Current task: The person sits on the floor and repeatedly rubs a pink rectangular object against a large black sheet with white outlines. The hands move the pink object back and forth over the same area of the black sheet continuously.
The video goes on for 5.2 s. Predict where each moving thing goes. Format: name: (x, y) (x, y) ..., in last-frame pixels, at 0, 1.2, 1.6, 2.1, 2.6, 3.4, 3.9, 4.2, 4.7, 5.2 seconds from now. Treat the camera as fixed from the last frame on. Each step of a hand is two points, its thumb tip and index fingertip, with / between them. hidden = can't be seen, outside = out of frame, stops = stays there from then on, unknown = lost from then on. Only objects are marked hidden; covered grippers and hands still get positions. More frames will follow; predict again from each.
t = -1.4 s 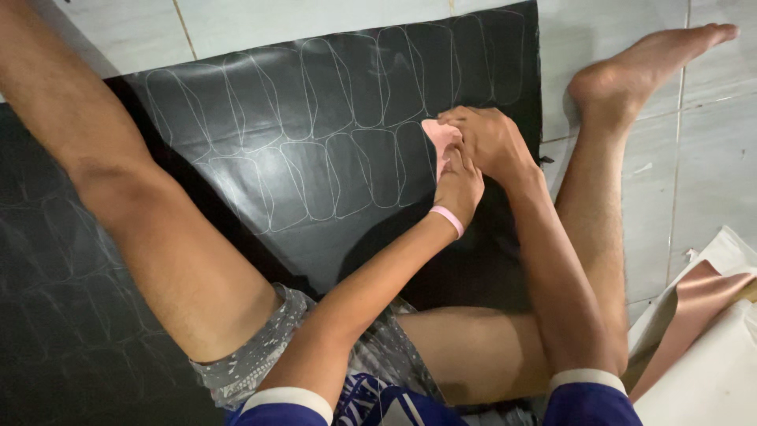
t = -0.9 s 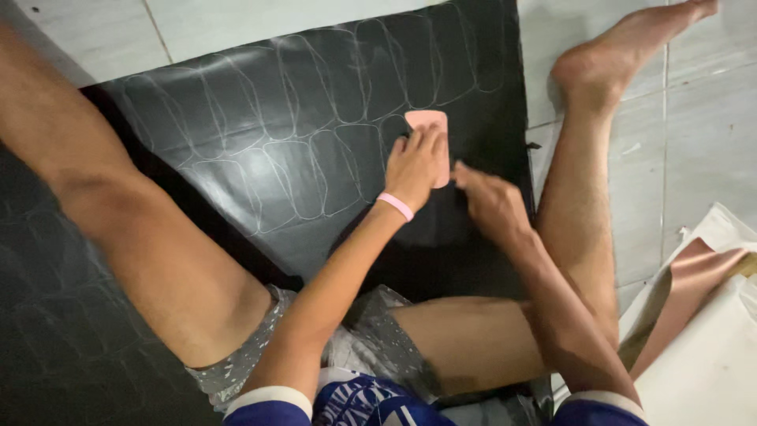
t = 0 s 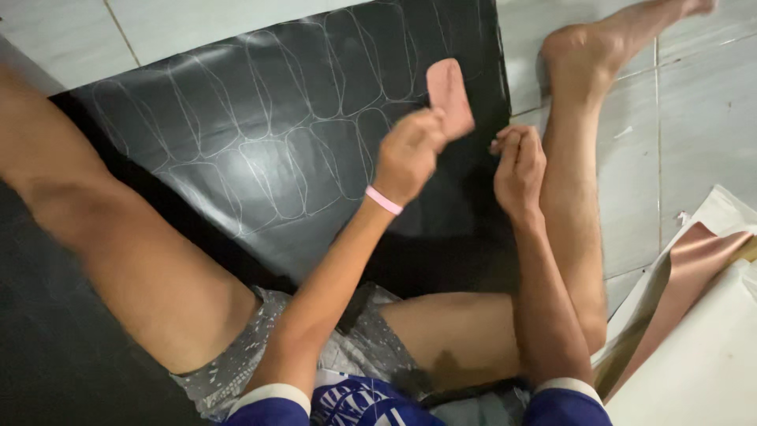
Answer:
pink pattern template: (450, 99) (438, 149) (437, 146) (446, 134) (443, 126) (449, 137) (449, 137) (445, 137) stops
thin marking pen: hidden hidden hidden hidden hidden hidden (474, 165) (442, 183) (442, 181) (477, 146)
left hand: (446, 140)/(438, 138) (429, 177)/(427, 150) (429, 176)/(427, 148) (448, 172)/(455, 145) (470, 186)/(474, 162) (449, 173)/(462, 151) (439, 173)/(447, 157) (436, 174)/(439, 163) (437, 175)/(437, 163) (434, 178)/(443, 142)
right hand: (507, 132)/(502, 130) (449, 190)/(456, 151) (448, 188)/(454, 147) (498, 133)/(489, 120) (446, 178)/(433, 174) (459, 127)/(454, 120) (493, 184)/(479, 170) (474, 196)/(456, 186) (472, 192)/(452, 183) (502, 156)/(491, 148)

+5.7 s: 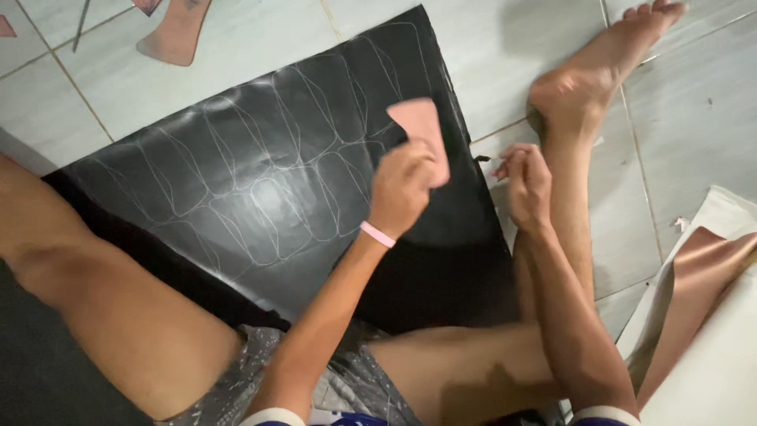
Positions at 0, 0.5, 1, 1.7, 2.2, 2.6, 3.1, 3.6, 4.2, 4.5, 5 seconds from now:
pink pattern template: (422, 135) (423, 166) (429, 162) (429, 163) (428, 162) (428, 146) (435, 143) stops
thin marking pen: hidden hidden hidden hidden hidden hidden hidden hidden (444, 115) (444, 145) (448, 112)
left hand: (429, 174)/(430, 169) (413, 190)/(410, 168) (421, 191)/(417, 171) (420, 190)/(416, 169) (421, 190)/(417, 168) (451, 182)/(442, 158) (479, 179)/(457, 151) (462, 179)/(462, 162) (455, 162)/(446, 149) (434, 169)/(435, 145) (435, 172)/(434, 135)
right hand: (511, 151)/(503, 156) (443, 211)/(447, 168) (448, 208)/(449, 166) (446, 207)/(447, 165) (444, 207)/(446, 165) (486, 143)/(488, 124) (456, 190)/(440, 186) (437, 144)/(424, 127) (475, 124)/(456, 113) (480, 156)/(456, 140) (472, 126)/(455, 117)

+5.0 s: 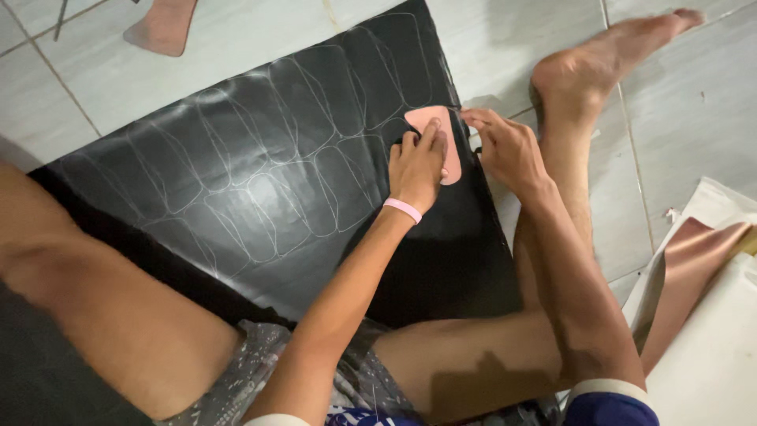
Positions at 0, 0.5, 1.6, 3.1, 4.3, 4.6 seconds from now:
pink pattern template: (440, 137) (443, 141) (292, 278) (268, 191) (242, 216) (242, 215)
thin marking pen: (458, 111) (451, 188) hidden hidden hidden hidden
left hand: (441, 172)/(441, 134) (444, 171)/(443, 136) (113, 363)/(101, 354) outside (219, 251)/(210, 215) (220, 252)/(209, 216)
right hand: (481, 126)/(465, 116) (485, 201)/(464, 190) (378, 223)/(375, 194) (279, 215)/(290, 215) (248, 253)/(245, 211) (249, 252)/(245, 211)

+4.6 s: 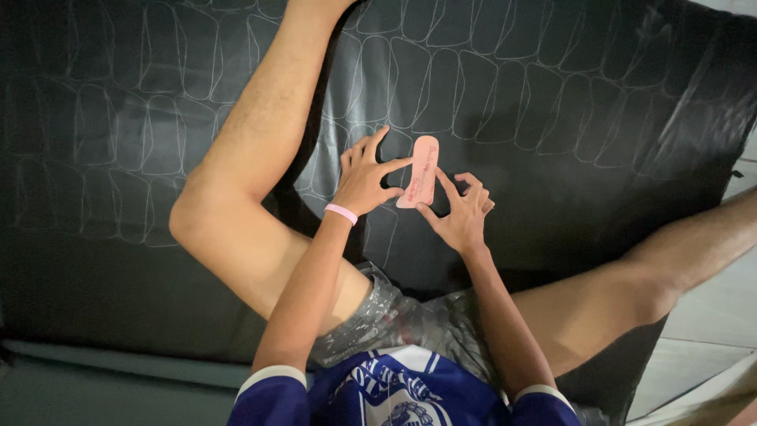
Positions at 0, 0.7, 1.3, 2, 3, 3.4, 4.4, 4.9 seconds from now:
pink pattern template: (421, 172) (420, 172) (422, 167) (429, 158) (425, 173) (428, 169) (452, 177) (449, 168)
left hand: (402, 198)/(412, 164) (393, 179)/(410, 164) (412, 186)/(415, 169) (421, 202)/(432, 180) (412, 187)/(420, 182) (415, 186)/(419, 180) (438, 189)/(435, 177) (432, 188)/(439, 165)
right hand: (418, 209)/(437, 172) (418, 209)/(437, 172) (426, 204)/(441, 173) (412, 209)/(400, 202) (432, 229)/(421, 221) (435, 224)/(423, 215) (449, 220)/(469, 182) (446, 210)/(467, 173)

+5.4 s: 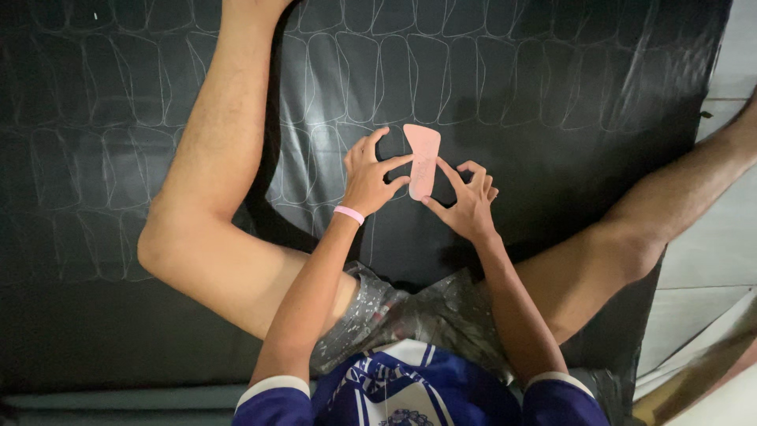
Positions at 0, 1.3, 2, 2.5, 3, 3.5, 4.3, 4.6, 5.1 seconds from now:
pink pattern template: (422, 160) (429, 148) (422, 155) (432, 156) (431, 158) (463, 162) (450, 169) stops
thin marking pen: hidden hidden hidden (445, 175) (434, 198) hidden hidden hidden hidden
left hand: (407, 183)/(410, 161) (433, 202)/(439, 178) (436, 179)/(435, 164) (417, 178)/(430, 159) (421, 181)/(429, 163) (451, 207)/(460, 198) (433, 192)/(438, 165) (432, 193)/(437, 166) (435, 201)/(436, 167)
right hand: (426, 204)/(440, 165) (417, 196)/(416, 193) (450, 139)/(436, 130) (457, 193)/(445, 184) (457, 206)/(440, 199) (502, 182)/(501, 178) (453, 210)/(467, 171) stops

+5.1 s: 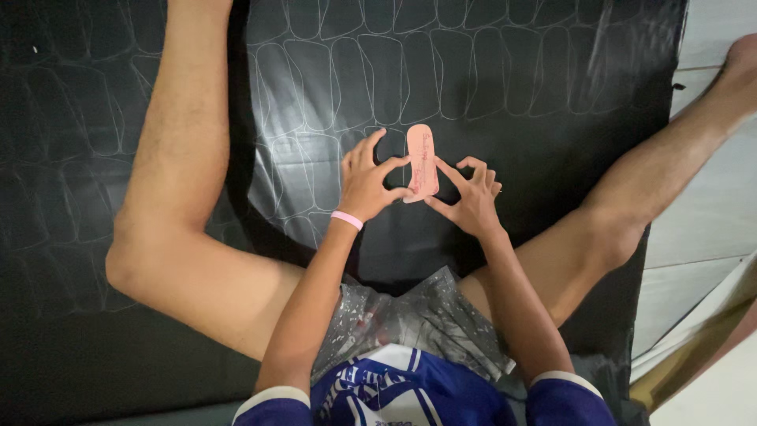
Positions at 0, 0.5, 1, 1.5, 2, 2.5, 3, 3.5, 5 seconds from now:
pink pattern template: (420, 163) (422, 149) (422, 157) (419, 156) (420, 159) (420, 160) (432, 157) (422, 156) (435, 153)
thin marking pen: hidden hidden hidden (438, 189) (416, 202) (437, 132) hidden hidden hidden
left hand: (409, 196)/(407, 162) (428, 193)/(438, 166) (420, 193)/(432, 168) (412, 176)/(419, 159) (409, 189)/(423, 157) (407, 190)/(419, 160) (429, 210)/(433, 193) (407, 174)/(406, 156) (446, 196)/(450, 177)
right hand: (428, 203)/(438, 164) (422, 204)/(410, 200) (431, 150)/(433, 144) (456, 207)/(443, 192) (441, 216)/(428, 209) (456, 144)/(446, 139) (463, 176)/(472, 161) (432, 191)/(442, 150) (437, 208)/(425, 200)

